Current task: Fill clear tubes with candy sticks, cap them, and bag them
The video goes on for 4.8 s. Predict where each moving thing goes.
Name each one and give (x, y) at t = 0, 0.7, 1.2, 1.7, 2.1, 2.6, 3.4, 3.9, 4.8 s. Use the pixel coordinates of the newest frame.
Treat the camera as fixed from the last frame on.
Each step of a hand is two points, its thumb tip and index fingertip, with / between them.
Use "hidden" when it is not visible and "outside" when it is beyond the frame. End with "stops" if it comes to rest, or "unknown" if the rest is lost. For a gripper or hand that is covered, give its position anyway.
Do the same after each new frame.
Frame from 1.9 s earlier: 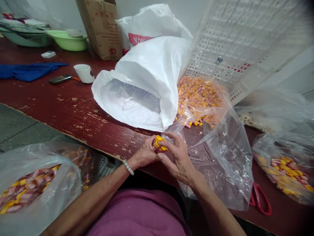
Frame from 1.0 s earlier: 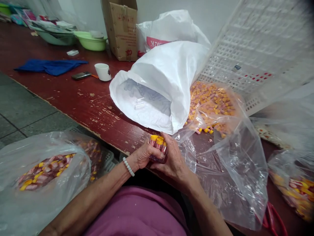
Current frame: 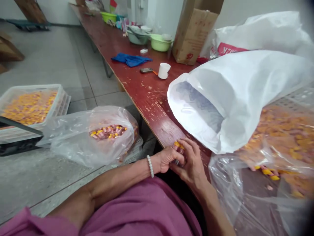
bunch of clear candy tubes: (178, 149) (156, 149) (98, 134) hidden hidden hidden hidden hidden hidden
white woven sack of clear tubes: (231, 95) (231, 95) (231, 95) (231, 95) (223, 98) (222, 99) (217, 98) (221, 94) (221, 94)
left hand: (183, 164)/(185, 157) (163, 158)/(164, 151) (107, 131)/(104, 132) unknown
right hand: (172, 161)/(179, 140) (152, 160)/(160, 138) (159, 159)/(159, 146) (195, 140)/(193, 131) (216, 125)/(217, 120) (217, 125)/(216, 122) (217, 124)/(217, 122) (217, 124)/(213, 119) (216, 119)/(213, 113)

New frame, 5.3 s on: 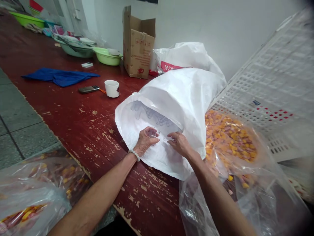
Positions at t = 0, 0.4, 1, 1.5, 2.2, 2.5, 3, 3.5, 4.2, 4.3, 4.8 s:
bunch of clear candy tubes: (154, 134) (163, 149) (163, 165) (165, 168) (169, 176) (173, 187) (184, 209) (181, 208) (177, 199) (181, 202) (184, 213)
pink candy stick with yellow cap: hidden hidden hidden hidden hidden (222, 186) (199, 220) (190, 209) (187, 203) (191, 210) (195, 224)
pink candy stick with yellow cap: hidden hidden hidden hidden hidden hidden hidden hidden (234, 191) (234, 202) (194, 207)
left hand: (161, 139)/(156, 132) (168, 157)/(163, 143) (169, 179)/(167, 156) (176, 185)/(168, 162) (179, 195)/(173, 172) (185, 213)/(177, 183) outside/(190, 206) (189, 232)/(185, 199) (188, 221)/(181, 192) (190, 225)/(185, 197) outside/(190, 211)
right hand: (170, 141)/(168, 136) (166, 157)/(169, 148) (171, 175)/(172, 163) (221, 192)/(215, 182) (212, 182)/(207, 178) (223, 192)/(221, 187) (209, 219)/(207, 208) (175, 233)/(187, 208) (227, 187)/(223, 181) (233, 203)/(228, 193) (216, 231)/(205, 212)

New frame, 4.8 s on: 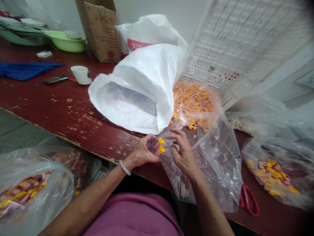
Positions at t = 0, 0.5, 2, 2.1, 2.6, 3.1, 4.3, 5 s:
bunch of clear candy tubes: (155, 146) (147, 141) (155, 145) (156, 144) (156, 145) (158, 149) (156, 146) (158, 149)
pink candy stick with yellow cap: (161, 149) (154, 141) hidden hidden hidden hidden hidden hidden
pink candy stick with yellow cap: (161, 141) (152, 135) hidden hidden hidden hidden hidden hidden
left hand: (162, 160)/(159, 144) (157, 151)/(151, 136) (160, 154)/(160, 141) (162, 153)/(159, 140) (163, 154)/(157, 141) (162, 159)/(160, 145) (161, 159)/(157, 145) (164, 162)/(161, 148)
right hand: (174, 149)/(165, 139) (182, 130)/(182, 129) (151, 159)/(154, 139) (153, 158)/(157, 138) (188, 126)/(188, 124) (184, 137)/(182, 133) (178, 124)/(178, 122) (168, 142)/(165, 141)

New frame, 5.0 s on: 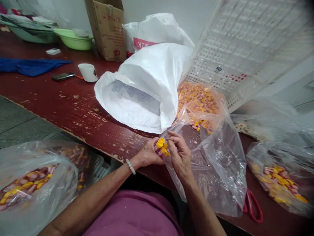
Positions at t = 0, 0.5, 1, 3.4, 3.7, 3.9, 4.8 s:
bunch of clear candy tubes: (161, 148) (157, 145) (136, 158) hidden hidden hidden hidden
white woven sack of clear tubes: (145, 85) (145, 85) (145, 85) (152, 89) (153, 90) (153, 90) (150, 88)
left hand: (166, 162)/(164, 147) (164, 159)/(161, 146) (146, 165)/(144, 158) unknown
right hand: (171, 142)/(168, 140) (163, 150)/(169, 133) (128, 174)/(131, 146) (157, 91)/(161, 86) (160, 91)/(161, 89) unknown

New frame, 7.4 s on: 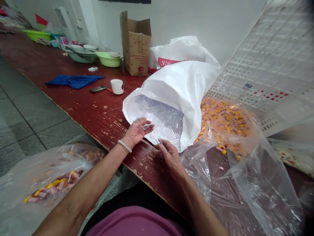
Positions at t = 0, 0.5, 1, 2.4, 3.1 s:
bunch of clear candy tubes: (144, 126) (153, 141) (143, 139) (149, 143) (162, 148)
left hand: (149, 121)/(147, 121) (155, 145)/(158, 134) (148, 136)/(152, 132) (156, 146)/(156, 134) (170, 159)/(167, 141)
right hand: (159, 143)/(157, 139) (161, 140)/(162, 139) (176, 141)/(170, 136) (175, 135)/(176, 130) (168, 152)/(167, 145)

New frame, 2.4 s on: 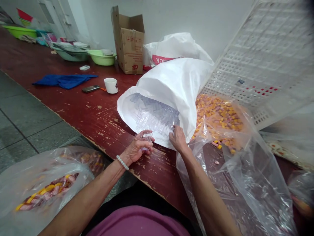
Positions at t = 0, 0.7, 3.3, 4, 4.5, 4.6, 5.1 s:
bunch of clear candy tubes: (146, 142) (158, 146) (167, 156) (169, 166) (168, 161) (169, 161) (174, 168)
pink candy stick with yellow cap: hidden hidden hidden (180, 163) (177, 158) (179, 158) (186, 168)
pink candy stick with yellow cap: hidden hidden hidden hidden hidden (203, 146) (187, 161)
left hand: (153, 145)/(153, 132) (166, 157)/(163, 139) (175, 170)/(172, 150) (176, 181)/(176, 160) (176, 176)/(173, 156) (177, 177)/(175, 156) (179, 182)/(183, 162)
right hand: (172, 133)/(172, 127) (165, 150)/(163, 143) (217, 146)/(209, 140) (191, 176)/(180, 165) (201, 149)/(201, 146) (203, 148)/(203, 145) (194, 164)/(191, 157)

